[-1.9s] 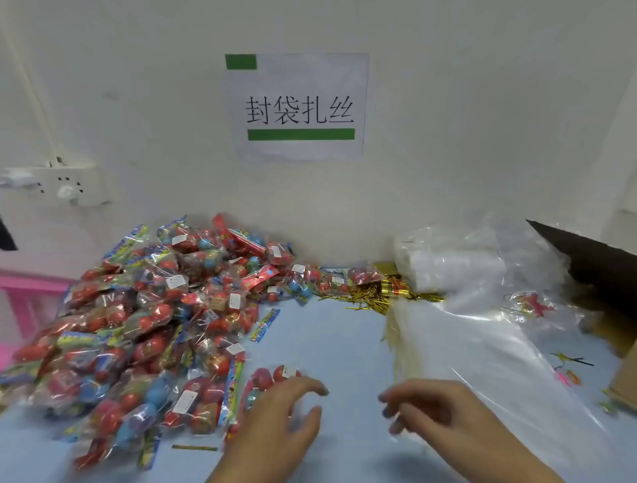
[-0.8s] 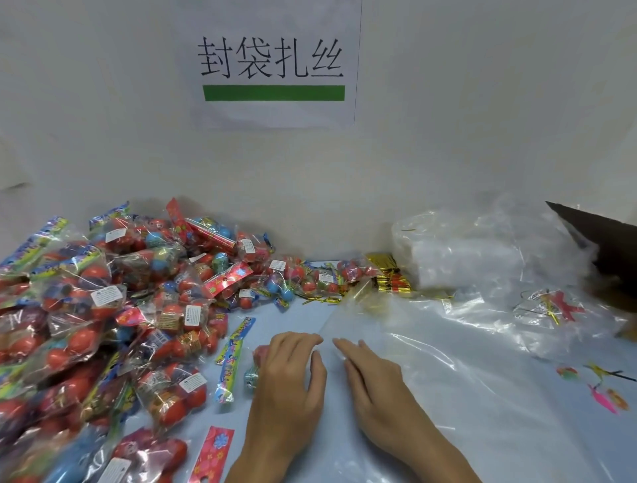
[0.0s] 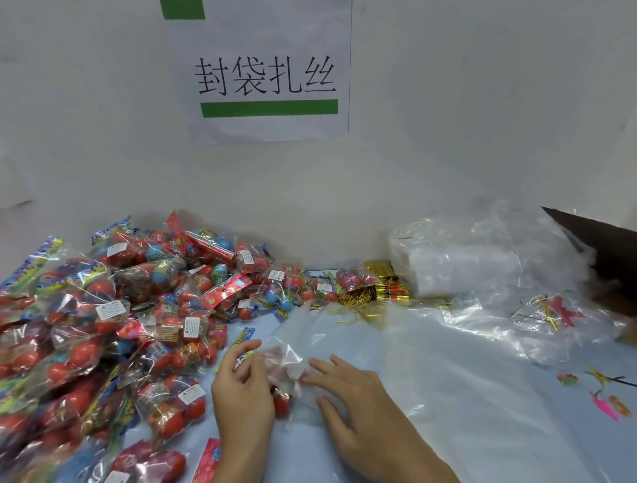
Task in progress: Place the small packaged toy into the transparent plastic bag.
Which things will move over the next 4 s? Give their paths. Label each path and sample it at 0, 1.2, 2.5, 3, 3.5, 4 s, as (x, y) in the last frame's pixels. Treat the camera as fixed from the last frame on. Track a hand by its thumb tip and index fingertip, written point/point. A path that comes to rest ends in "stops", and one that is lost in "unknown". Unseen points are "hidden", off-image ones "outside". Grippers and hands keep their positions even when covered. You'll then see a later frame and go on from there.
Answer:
transparent plastic bag: (318, 373) (304, 370) (320, 374) (325, 378) (321, 366) (321, 372)
left hand: (256, 355)/(262, 343) (254, 356)/(231, 321) (312, 365)/(304, 366) (279, 355)/(273, 352) (310, 366)/(300, 342) (285, 365)/(292, 357)
right hand: (314, 395)/(294, 370) (372, 371)/(359, 370) (319, 377)/(318, 355) (369, 346)/(363, 348) (341, 371)/(343, 334) (345, 363)/(365, 382)

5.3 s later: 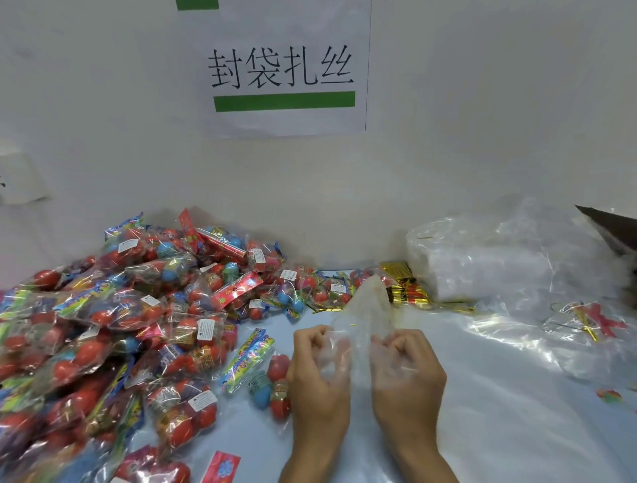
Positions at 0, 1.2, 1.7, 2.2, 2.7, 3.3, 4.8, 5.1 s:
transparent plastic bag: (363, 354) (353, 364) (348, 357) (351, 353) (362, 334) (355, 334) (346, 344) (362, 351)
left hand: (345, 336)/(335, 340) (299, 339)/(304, 326) (294, 359)/(301, 363) (313, 362)/(317, 346) (354, 334)/(291, 301) (311, 348)/(308, 321) (314, 345)/(312, 317) (308, 338)/(296, 306)
right hand: (371, 343)/(388, 365) (400, 354)/(405, 363) (394, 347)/(397, 355) (373, 348)/(386, 361) (399, 339)/(414, 337) (399, 341)/(408, 334) (363, 342)/(372, 316) (423, 327)/(419, 320)

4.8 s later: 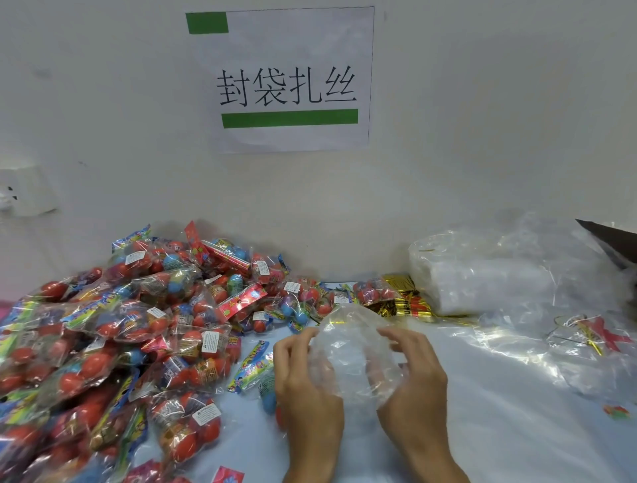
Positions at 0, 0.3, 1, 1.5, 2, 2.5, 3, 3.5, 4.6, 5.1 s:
transparent plastic bag: (353, 359) (370, 366) (358, 367) (366, 369) (343, 355) (416, 326) (458, 348) stops
packet of red and blue toy eggs: (270, 398) (270, 398) (270, 398) (270, 398) (270, 398) (270, 398) (308, 374) (322, 384) (349, 366) (365, 355)
toy egg packet with blue header: (206, 372) (206, 372) (206, 372) (206, 372) (206, 372) (206, 372) (206, 372) (206, 372) (211, 373) (262, 352)
packet of red and gold toy eggs: (198, 346) (198, 346) (198, 346) (198, 346) (198, 346) (198, 346) (198, 346) (198, 346) (198, 346) (221, 367)
left hand: (318, 358)/(316, 330) (312, 352)/(301, 319) (303, 365)/(300, 334) (319, 363)/(311, 320) (296, 344)/(297, 340) (302, 346)/(291, 325) (330, 365)/(320, 350) (313, 350)/(336, 343) (270, 370)/(264, 356) (285, 353)/(293, 342)
right hand: (368, 355)/(376, 329) (427, 341)/(423, 334) (409, 349)/(411, 347) (422, 362)/(425, 344) (374, 347)/(405, 316) (430, 347)/(439, 347) (436, 350)/(479, 335) (325, 370)/(335, 342) (355, 353)/(360, 355) (372, 342)/(380, 367)

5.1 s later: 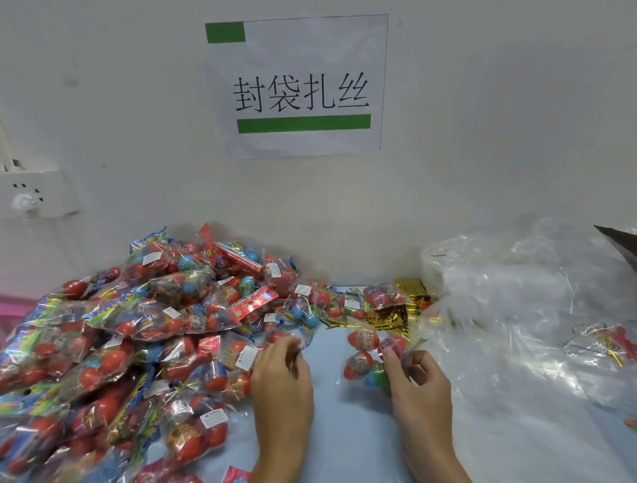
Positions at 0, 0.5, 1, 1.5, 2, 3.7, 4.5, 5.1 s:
transparent plastic bag: (473, 354) (473, 354) (473, 354) (473, 354) (473, 354) (494, 311) (358, 324) (374, 305)
packet of red and blue toy eggs: (376, 359) (370, 370) (380, 367) (374, 372) (359, 375) (446, 288) (409, 298) (410, 304)
toy egg packet with blue header: (274, 354) (332, 338) (345, 337) (354, 345) (344, 352) (441, 300) (398, 310) (398, 318)
packet of red and gold toy eggs: (233, 367) (253, 369) stops
left hand: (296, 355)/(304, 344) (351, 358)/(362, 348) (358, 375)/(371, 347) (254, 339)/(294, 325) (336, 341)/(327, 326) (440, 329)/(436, 332) (328, 340)/(334, 332) (359, 352)/(371, 320)
right hand: (383, 346)/(391, 371) (355, 365)/(371, 347) (376, 352)/(391, 335) (393, 360)/(396, 339) (372, 348)/(355, 335) (436, 281)/(444, 268) (388, 309)/(395, 283) (392, 301)/(415, 301)

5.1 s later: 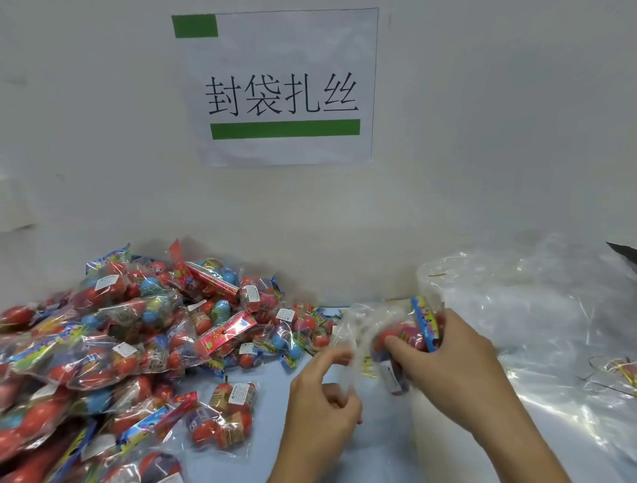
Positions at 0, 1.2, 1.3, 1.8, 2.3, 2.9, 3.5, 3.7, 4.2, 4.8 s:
transparent plastic bag: (363, 344) (356, 327) (351, 327) (367, 328) (378, 316) (360, 348) (368, 341) (363, 367) (359, 360) (403, 325)
packet of red and blue toy eggs: (406, 342) (396, 322) (384, 330) (384, 337) (398, 322) (377, 343) (390, 329) (376, 350) (379, 348) (397, 327)
toy egg packet with blue header: (392, 364) (365, 335) (365, 334) (366, 327) (367, 322) (353, 362) (361, 356) (352, 382) (348, 367) (384, 327)
left hand: (346, 396)/(361, 358) (360, 328)/(342, 289) (348, 321)/(341, 291) (352, 317)/(360, 295) (372, 339)/(379, 338) (339, 317)/(331, 289) (342, 315)/(329, 279) (347, 336)/(360, 327) (328, 309)/(338, 294) (397, 384)/(365, 357)
right hand: (385, 338)/(412, 338) (358, 318)/(369, 311) (342, 345)/(355, 311) (350, 345)/(365, 330) (365, 331)/(388, 301) (334, 356)/(345, 326) (364, 335)/(373, 315) (339, 360)/(344, 343) (358, 343)/(369, 340) (397, 309)/(390, 310)

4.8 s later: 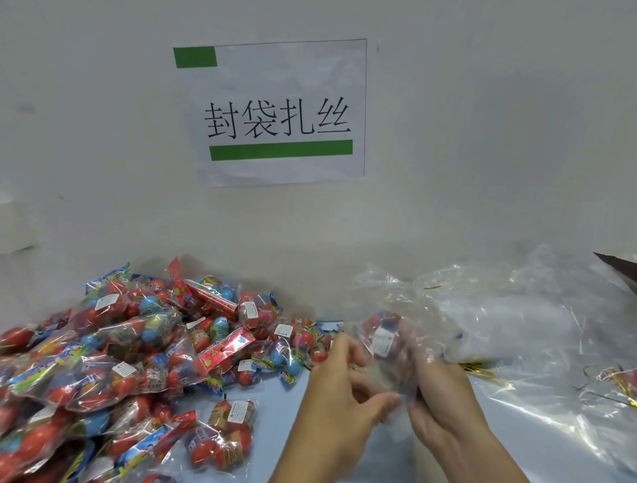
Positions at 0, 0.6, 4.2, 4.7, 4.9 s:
transparent plastic bag: (398, 339) (367, 371) (364, 375) (377, 379) (379, 385)
packet of red and blue toy eggs: (393, 341) (377, 356) hidden (374, 386) (367, 390)
toy egg packet with blue header: (380, 341) (349, 386) hidden (354, 408) (348, 413)
left hand: (394, 398)/(362, 371) (350, 353)/(356, 315) (341, 373)/(336, 355) (348, 361)/(344, 357) (347, 362)/(342, 358)
right hand: (393, 323)/(386, 324) (340, 363)/(344, 355) unknown

